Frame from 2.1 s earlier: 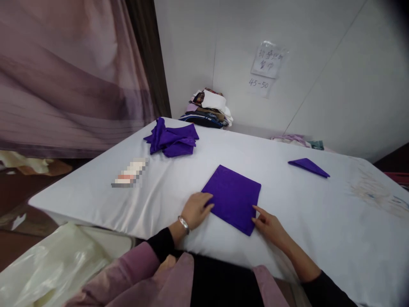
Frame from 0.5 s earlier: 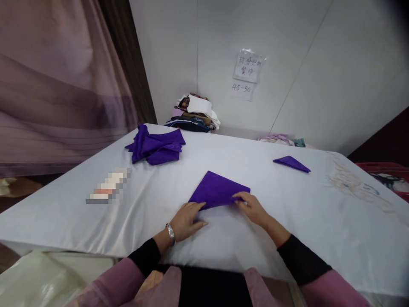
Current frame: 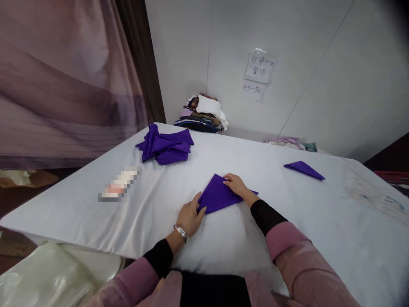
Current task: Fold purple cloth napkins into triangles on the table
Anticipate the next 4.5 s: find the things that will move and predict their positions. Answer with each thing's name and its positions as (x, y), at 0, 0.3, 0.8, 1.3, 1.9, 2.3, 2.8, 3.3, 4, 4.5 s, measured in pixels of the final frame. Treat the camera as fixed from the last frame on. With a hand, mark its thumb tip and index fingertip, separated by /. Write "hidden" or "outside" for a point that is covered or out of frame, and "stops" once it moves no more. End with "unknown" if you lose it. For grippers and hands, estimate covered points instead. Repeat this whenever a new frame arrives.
left hand: (203, 207)/(201, 193) (199, 208)/(197, 194) (197, 209)/(196, 197) (194, 208)/(195, 200) (194, 214)/(192, 215) (189, 214)/(193, 215) (185, 215)/(193, 215) (203, 202)/(206, 197) (226, 193)/(220, 181) (226, 193)/(220, 181)
right hand: (224, 182)/(223, 179) (223, 180)/(221, 177) (224, 180)/(223, 176) (225, 180)/(223, 176) (224, 180)/(223, 176) (223, 180)/(223, 176) (224, 180)/(223, 176) (223, 180)/(222, 175) (231, 181)/(232, 174) (248, 184)/(249, 178)

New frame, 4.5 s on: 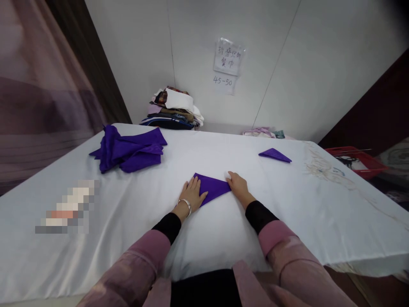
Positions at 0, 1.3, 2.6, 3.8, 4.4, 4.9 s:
left hand: (207, 191)/(200, 180) (207, 191)/(200, 180) (158, 205)/(160, 206) (177, 209)/(180, 210) stops
right hand: (228, 178)/(229, 172) (219, 187)/(222, 176) (202, 190)/(202, 178) (208, 178)/(208, 170) (208, 172)/(209, 173) (207, 171)/(207, 172)

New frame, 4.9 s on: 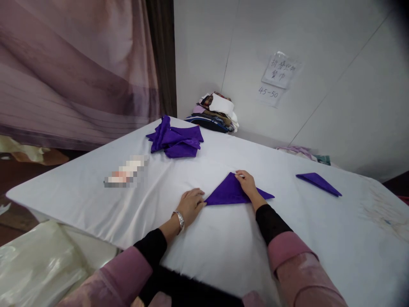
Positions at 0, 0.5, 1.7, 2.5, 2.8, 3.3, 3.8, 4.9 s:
left hand: (205, 202)/(204, 206) (204, 202)/(205, 206) (235, 174)/(237, 174) (241, 174)/(240, 180) (240, 177)/(238, 182) (221, 193)/(221, 185) (200, 209)/(203, 195) (200, 207)/(205, 209)
right hand: (237, 175)/(235, 176) (234, 174)/(233, 176) (245, 176)/(244, 179) (245, 175)/(244, 177) (242, 176)/(242, 170) (240, 173)/(238, 175) (238, 176)/(236, 176) (237, 176)/(235, 175)

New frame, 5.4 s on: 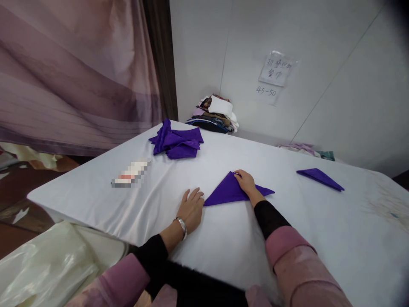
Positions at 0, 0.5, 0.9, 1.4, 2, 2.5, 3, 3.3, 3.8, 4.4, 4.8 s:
left hand: (199, 206)/(206, 206) (231, 212)/(226, 193) (231, 212)/(225, 194) (244, 194)/(236, 180) (244, 192)/(235, 177) unknown
right hand: (236, 174)/(234, 172) (236, 174)/(234, 170) (234, 175)/(232, 171) (235, 175)/(233, 171) (239, 172)/(236, 168) (260, 179)/(262, 174) (276, 185)/(276, 182) (247, 190)/(249, 180) (251, 190)/(253, 181) (230, 202)/(230, 187) (218, 220)/(219, 200)

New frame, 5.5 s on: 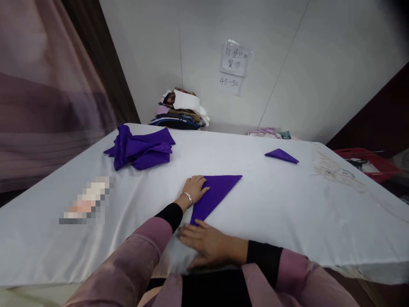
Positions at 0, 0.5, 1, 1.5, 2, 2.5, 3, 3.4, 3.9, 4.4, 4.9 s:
left hand: (208, 187)/(207, 181) (208, 187)/(209, 179) (207, 187)/(208, 180) (205, 184)/(203, 173) (206, 182)/(203, 177) (205, 179)/(205, 180) (203, 177)/(202, 181) (204, 179)/(202, 180) (202, 179)/(202, 176) (200, 182)/(200, 181) (199, 181)/(199, 179)
right hand: (190, 268)/(179, 237) (221, 193)/(224, 180) (232, 184)/(235, 174) (222, 192)/(223, 180) (221, 193)/(221, 182) (219, 196)/(217, 184) (224, 188)/(224, 178) (231, 183)/(232, 176) (233, 183)/(233, 178) (231, 182)/(230, 175) (204, 215)/(200, 201)

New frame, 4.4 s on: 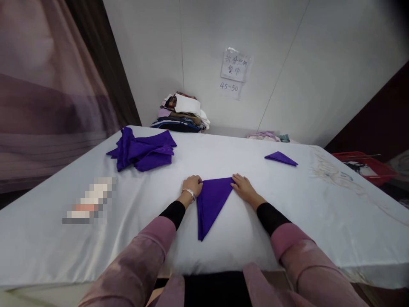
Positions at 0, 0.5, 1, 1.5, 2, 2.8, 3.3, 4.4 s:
left hand: (201, 183)/(202, 182) (201, 182)/(201, 180) (202, 223)/(196, 223) (202, 229)/(198, 226) (218, 208)/(211, 190) unknown
right hand: (232, 183)/(231, 177) (206, 216)/(202, 202) (205, 212)/(202, 198) (203, 212)/(201, 197) (206, 211)/(203, 193) (227, 188)/(227, 176) (218, 200)/(215, 187) (214, 238)/(200, 229)

